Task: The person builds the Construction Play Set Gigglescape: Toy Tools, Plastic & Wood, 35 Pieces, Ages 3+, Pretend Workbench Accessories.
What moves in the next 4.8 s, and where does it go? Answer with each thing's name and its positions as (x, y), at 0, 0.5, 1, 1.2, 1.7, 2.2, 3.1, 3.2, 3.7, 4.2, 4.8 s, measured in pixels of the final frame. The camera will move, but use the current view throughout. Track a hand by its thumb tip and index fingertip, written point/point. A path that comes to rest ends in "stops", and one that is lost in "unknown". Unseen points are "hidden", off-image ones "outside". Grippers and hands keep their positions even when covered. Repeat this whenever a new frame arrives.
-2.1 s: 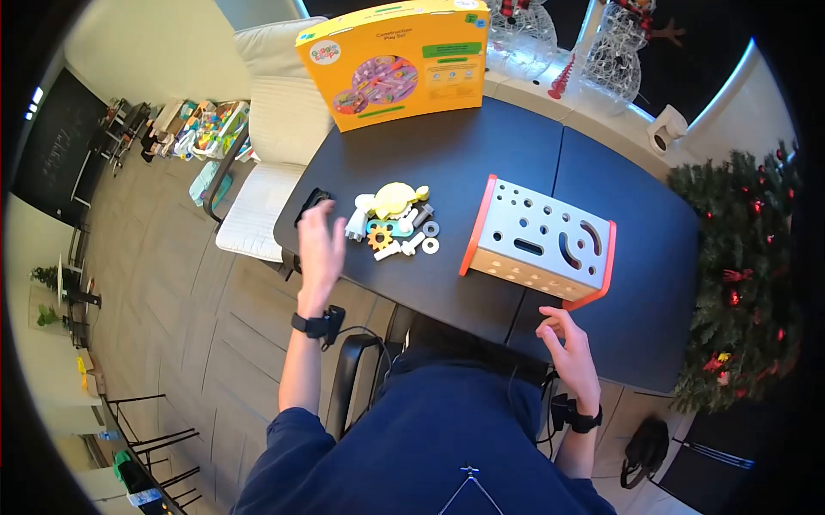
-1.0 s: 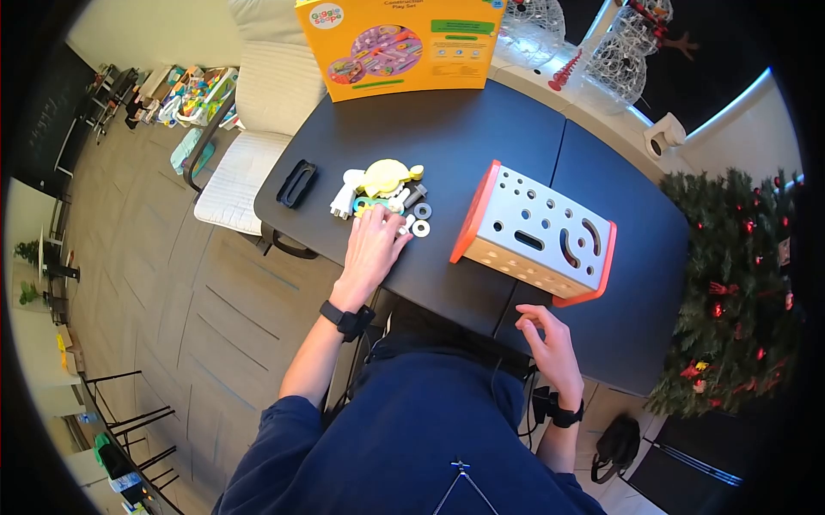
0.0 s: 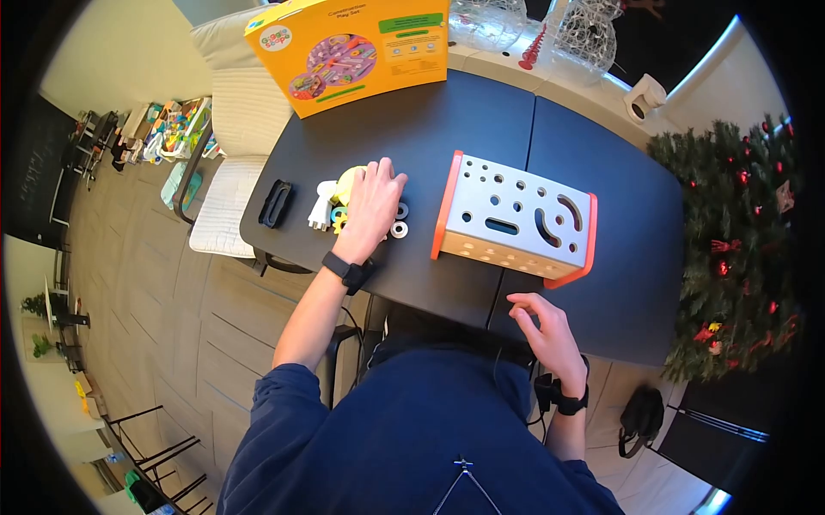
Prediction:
wooden toy toolbox with red ends: (514, 220) (514, 220) (514, 220) (514, 220) (514, 220) (516, 213) (534, 222) (514, 244) (494, 260) (507, 258) (503, 259)
gray toy bolt: (448, 239) (503, 278) (525, 280) (527, 281) (530, 276) (536, 255) (583, 251) (569, 268) (529, 286) (519, 288) (515, 288)
left hand: (393, 190)/(401, 180) (480, 293)/(503, 281) (496, 308)/(512, 293) (489, 313)/(505, 296) (490, 317)/(505, 300) (486, 319)/(499, 305) (467, 265)/(465, 233) (479, 268)/(474, 231) (459, 269)/(453, 246) (467, 262)/(467, 244) (404, 216)/(399, 200)
right hand: (518, 311)/(513, 299) (509, 302)/(509, 271) (526, 297)/(533, 281) (529, 298)/(536, 283) (532, 289)/(556, 252) (541, 261)/(557, 234) (588, 253)/(569, 240) (579, 268)/(552, 262) (549, 288)/(538, 283) (536, 291)/(528, 289) (535, 292)/(526, 288)

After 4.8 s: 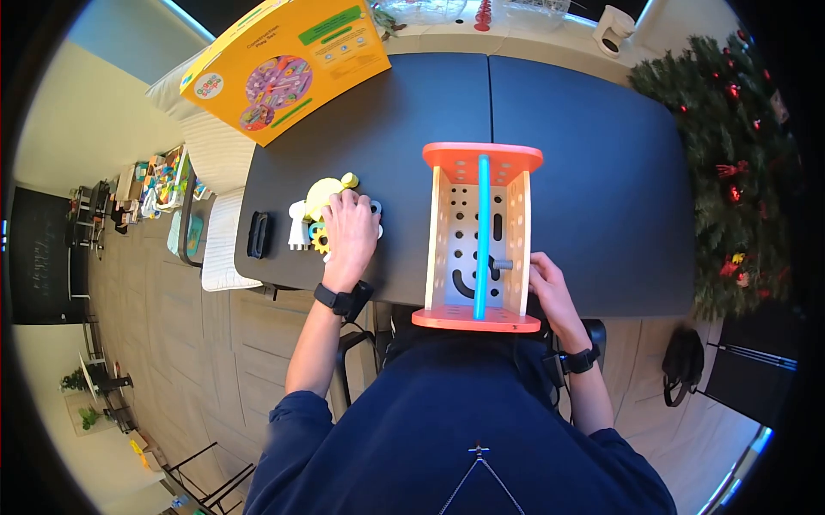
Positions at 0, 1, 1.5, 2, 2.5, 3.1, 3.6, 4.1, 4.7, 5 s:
gray toy bolt: (504, 264) (508, 264) (512, 265) (520, 264) stops
gray toy nut: (376, 207) (452, 240) (496, 260) (504, 260) (509, 262) hidden hidden hidden hidden hidden
left hand: (375, 217)/(365, 202) (471, 266)/(475, 253) (490, 270)/(500, 251) (498, 270)/(493, 256) (506, 271)/(503, 256) (502, 271)/(501, 254) stops

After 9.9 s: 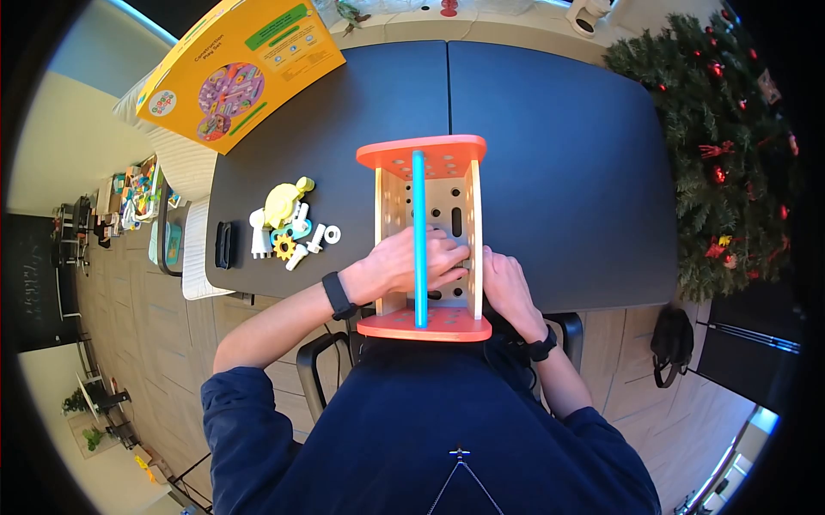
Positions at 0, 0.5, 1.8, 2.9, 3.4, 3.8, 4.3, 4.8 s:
wooden toy toolbox with red ends: (427, 239) (426, 239) (439, 208) (431, 220) stops
short white toy bolt: (297, 257) (297, 257) hidden (382, 318) (386, 323) (393, 320) (407, 317) (418, 304)
orange toy gear: (285, 247) (285, 247) (285, 247) (285, 247) (292, 244) (291, 245) (308, 261) hidden
left hand: (462, 272)/(453, 256) (461, 273)/(454, 254) (308, 281)/(313, 267) (374, 317)/(373, 301) (294, 261)/(277, 235) (294, 260)/(278, 245) (321, 280)/(293, 252) (407, 295)/(407, 267)
right hand: (480, 256)/(483, 260) (480, 252)/(479, 261) (490, 237)/(451, 230) (391, 313)/(378, 303) (400, 324)/(385, 309) (407, 323)/(391, 304) (418, 320)/(404, 299) (421, 306)/(413, 278)

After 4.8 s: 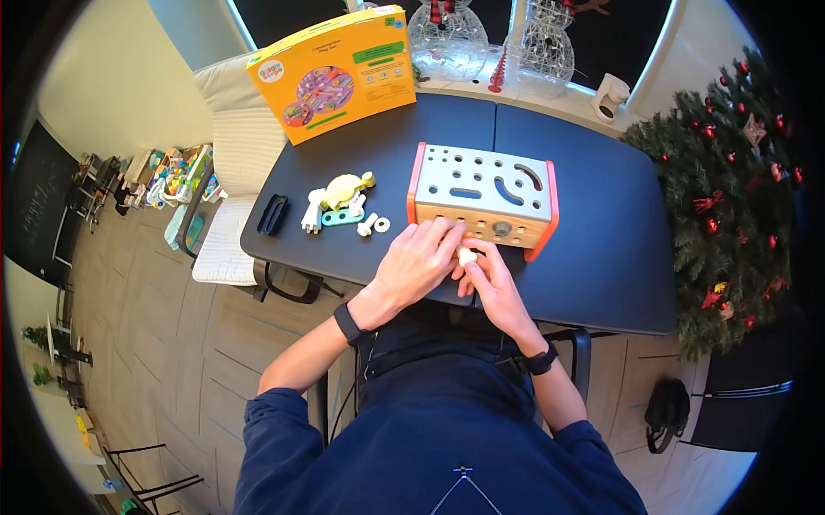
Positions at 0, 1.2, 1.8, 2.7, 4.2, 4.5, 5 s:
short white toy bolt: (467, 256) (459, 237) (459, 230) (460, 228) (473, 239) stops
long white toy bolt: (367, 225) (367, 225) (367, 225) (367, 225) (366, 209) (399, 187) (410, 184)
left hand: (452, 261)/(462, 225) (459, 252)/(459, 192) (463, 241)/(453, 193) (460, 232)/(452, 195) (369, 221)/(358, 217) (396, 197)/(397, 179) (406, 196)/(412, 165)
right hand: (466, 264)/(462, 243) (460, 250)/(457, 231) (467, 238)/(462, 220) (469, 243)/(468, 218) (511, 241)/(510, 209) (523, 238)/(517, 209) (561, 253)/(588, 216)

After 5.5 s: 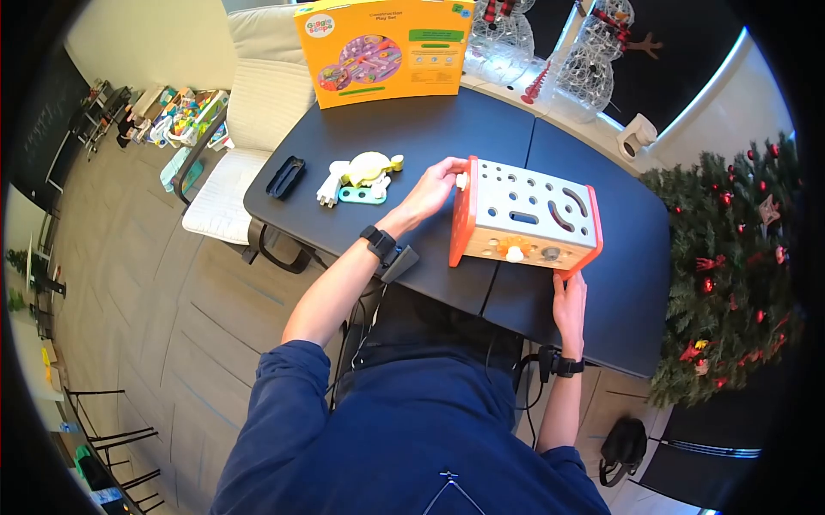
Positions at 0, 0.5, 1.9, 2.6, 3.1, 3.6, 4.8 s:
wooden toy toolbox with red ends: (526, 216) (524, 220) (512, 218) (523, 215) (523, 215) (525, 217) (523, 236)
long white toy bolt: (462, 182) (452, 201) (462, 228) (462, 228) (462, 228) (466, 237) (440, 256)
white toy nut: (403, 213) (403, 213) (416, 210) (453, 220) (484, 228) (482, 240) hidden
left hand: (454, 174)/(470, 166) (441, 197)/(453, 189) (416, 210)/(405, 202) (481, 228)/(488, 210) (471, 229)/(469, 192) (462, 206)/(457, 191) (428, 246)/(430, 265)
right hand: (558, 274)/(565, 263) (613, 239)/(605, 231) (579, 186)/(580, 185) (487, 222)/(484, 215) (486, 229)/(485, 225) (484, 242)/(486, 241) (466, 254)/(466, 249)

